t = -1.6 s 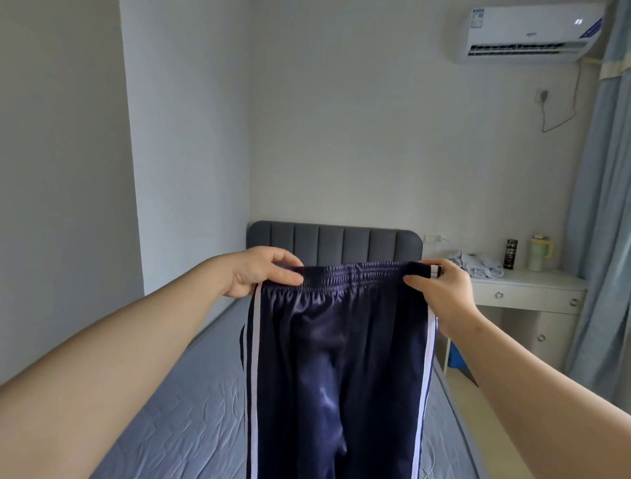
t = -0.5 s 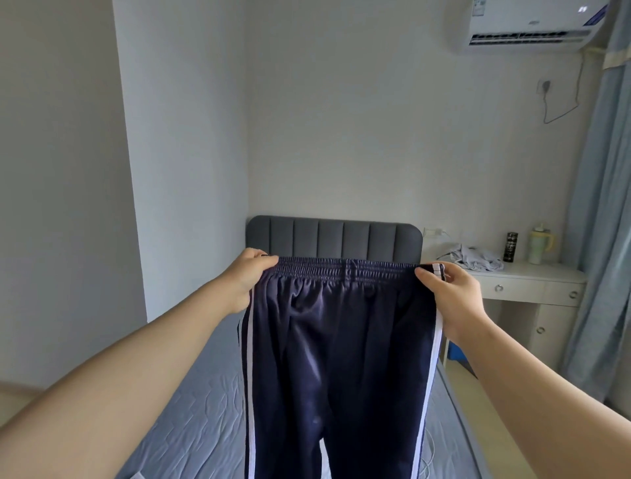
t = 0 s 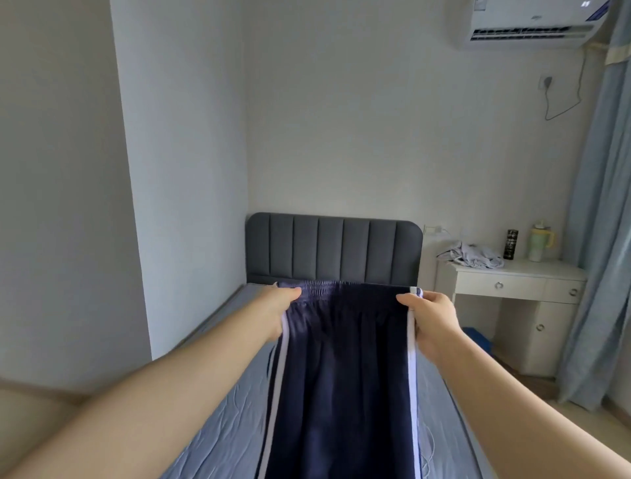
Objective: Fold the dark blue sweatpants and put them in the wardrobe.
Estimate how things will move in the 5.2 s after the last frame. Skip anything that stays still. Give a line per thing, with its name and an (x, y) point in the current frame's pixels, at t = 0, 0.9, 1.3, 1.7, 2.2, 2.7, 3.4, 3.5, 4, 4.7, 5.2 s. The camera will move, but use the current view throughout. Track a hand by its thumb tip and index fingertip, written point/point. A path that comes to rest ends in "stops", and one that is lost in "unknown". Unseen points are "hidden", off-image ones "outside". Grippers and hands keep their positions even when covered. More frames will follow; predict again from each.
dark blue sweatpants with white stripes: (345, 385) (319, 365) (307, 349) (283, 326) (246, 301) (234, 357) (211, 328) (204, 313) (172, 265) outside outside
left hand: (302, 292)/(299, 292) (314, 250)/(303, 237) (284, 229)/(277, 217) (251, 220)/(254, 209) (204, 180)/(198, 168) (181, 189)/(169, 177) (174, 220)/(169, 229) (172, 210)/(166, 215) (144, 191)/(138, 193) (129, 415)/(111, 424) (151, 477)/outside
right hand: (392, 300)/(399, 305) (341, 256)/(322, 256) (316, 256)/(317, 250) (290, 211)/(295, 222) (280, 173)/(283, 185) (285, 187)/(286, 208) (240, 223)/(235, 224) (233, 215)/(229, 214) (198, 201)/(201, 195) (204, 411)/(201, 405) (205, 477)/(205, 471)

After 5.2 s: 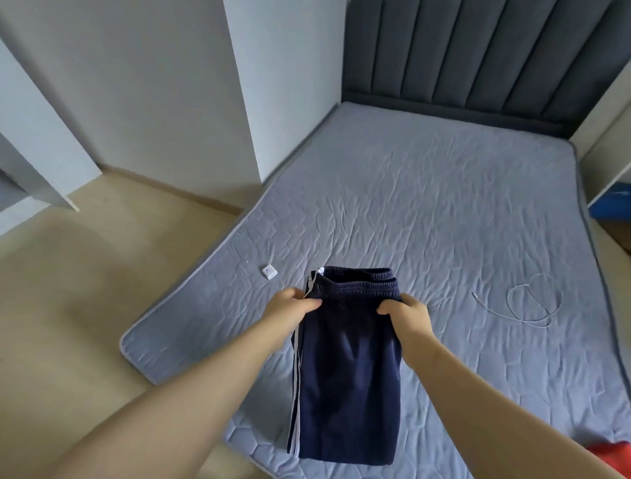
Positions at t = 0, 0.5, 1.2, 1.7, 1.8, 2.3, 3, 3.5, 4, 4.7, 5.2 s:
dark blue sweatpants with white stripes: (348, 367) (332, 336) (334, 348) (337, 353) (336, 354) (335, 345) (325, 354) (250, 460) (295, 401) (328, 345) (322, 382)
left hand: (321, 300)/(312, 303) (317, 285)/(313, 284) (318, 351)/(315, 348) (314, 412)/(295, 402) (314, 413)/(308, 408) (308, 353)/(307, 355) (277, 292)/(279, 295) (210, 348)/(196, 366) (268, 333)/(260, 337) (294, 336)/(293, 338) (283, 398)/(278, 396)
right hand: (378, 312)/(377, 307) (358, 289)/(359, 290) (356, 358)/(363, 353) (362, 417)/(380, 412) (361, 415)/(372, 418) (364, 351)/(368, 353) (371, 293)/(375, 302) (358, 406)/(362, 448) (366, 358)/(366, 362) (361, 352)/(364, 353) (340, 417)/(344, 419)

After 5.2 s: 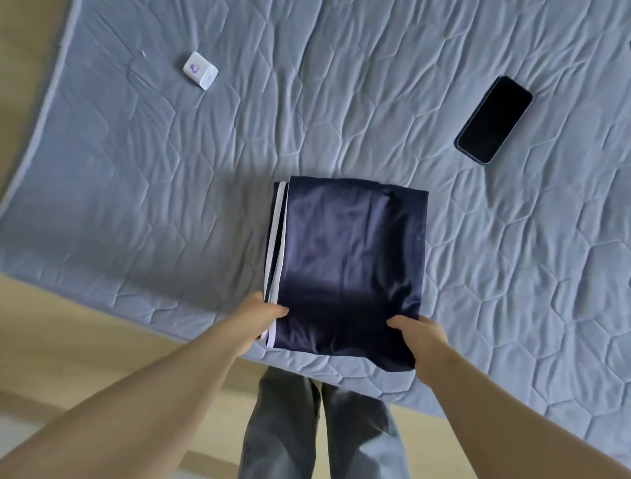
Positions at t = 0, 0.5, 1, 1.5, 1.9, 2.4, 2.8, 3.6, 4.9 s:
dark blue sweatpants with white stripes: (347, 269) (346, 258) (318, 269) hidden hidden hidden hidden hidden hidden
left hand: (288, 308)/(279, 301) (319, 255)/(314, 246) (262, 235)/(275, 240) unknown
right hand: (387, 320)/(391, 318) (365, 264)/(374, 266) (348, 237)/(352, 235) unknown

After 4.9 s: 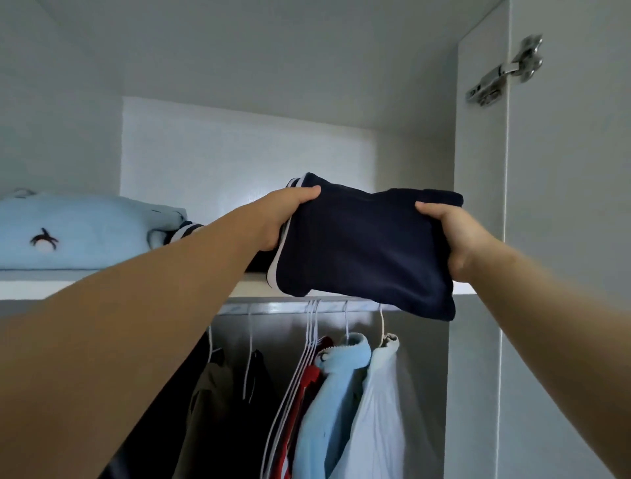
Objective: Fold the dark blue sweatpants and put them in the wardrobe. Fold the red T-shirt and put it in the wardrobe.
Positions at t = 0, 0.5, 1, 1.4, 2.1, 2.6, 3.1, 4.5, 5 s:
dark blue sweatpants with white stripes: (367, 247) (370, 248) (344, 259) (341, 256) (337, 259) (336, 256) (336, 256) hidden hidden
left hand: (322, 193)/(326, 207) (333, 213)/(325, 218) (308, 245)/(297, 237) (290, 239)/(291, 240) (284, 245)/(285, 239) (286, 229)/(288, 227) (287, 244)/(295, 234) unknown
right hand: (407, 208)/(398, 215) (396, 224)/(398, 228) (341, 243)/(338, 247) (335, 245)/(329, 250) (317, 254)/(306, 246) (324, 242)/(321, 240) (331, 239)/(323, 242) unknown

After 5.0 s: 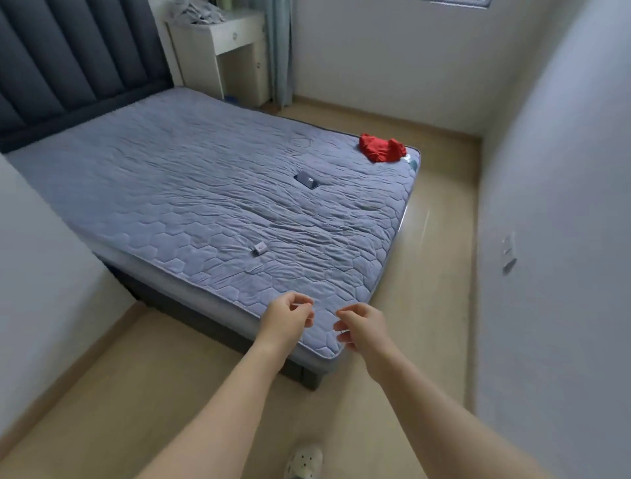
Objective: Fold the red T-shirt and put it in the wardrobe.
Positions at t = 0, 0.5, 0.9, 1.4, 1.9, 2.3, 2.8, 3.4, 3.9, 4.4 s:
left hand: (306, 301)/(313, 301) (402, 233)/(409, 232) (444, 178)/(451, 176) (427, 129)/(432, 127) (409, 114)/(413, 111) (395, 131)/(396, 130) (383, 158)/(377, 160) (385, 153)/(385, 148) (397, 155)/(395, 149) (385, 159)/(380, 156)
right hand: (339, 313)/(333, 315) (429, 239)/(428, 235) (466, 182)/(467, 178) (449, 129)/(450, 126) (427, 117)/(427, 116) (411, 130)/(410, 127) (401, 147)/(401, 144) (397, 143)/(396, 140) (386, 145)/(385, 150) (398, 152)/(394, 150)

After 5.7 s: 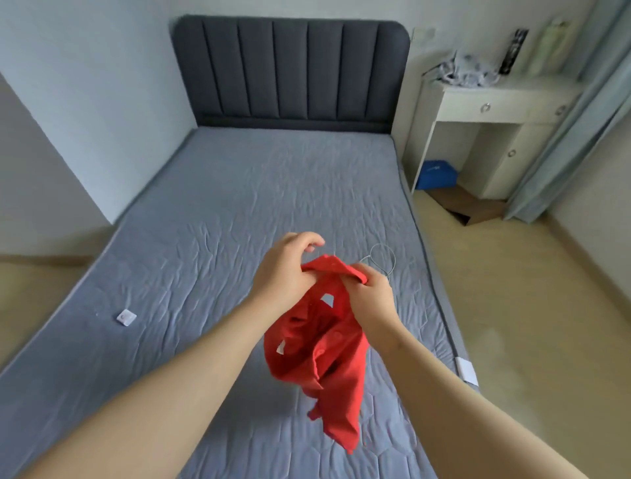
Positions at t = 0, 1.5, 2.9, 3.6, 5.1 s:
red collared T-shirt: (325, 346) (321, 327) (308, 427) (321, 398) (310, 404)
left hand: (315, 269)/(321, 243) (249, 232)/(256, 237) (195, 321)/(196, 338) (270, 300)/(263, 307) (269, 466)/(261, 463)
right hand: (341, 275)/(331, 282) (408, 255)/(403, 232) (450, 346)/(436, 401) (388, 317)/(392, 321) (355, 458)/(357, 458)

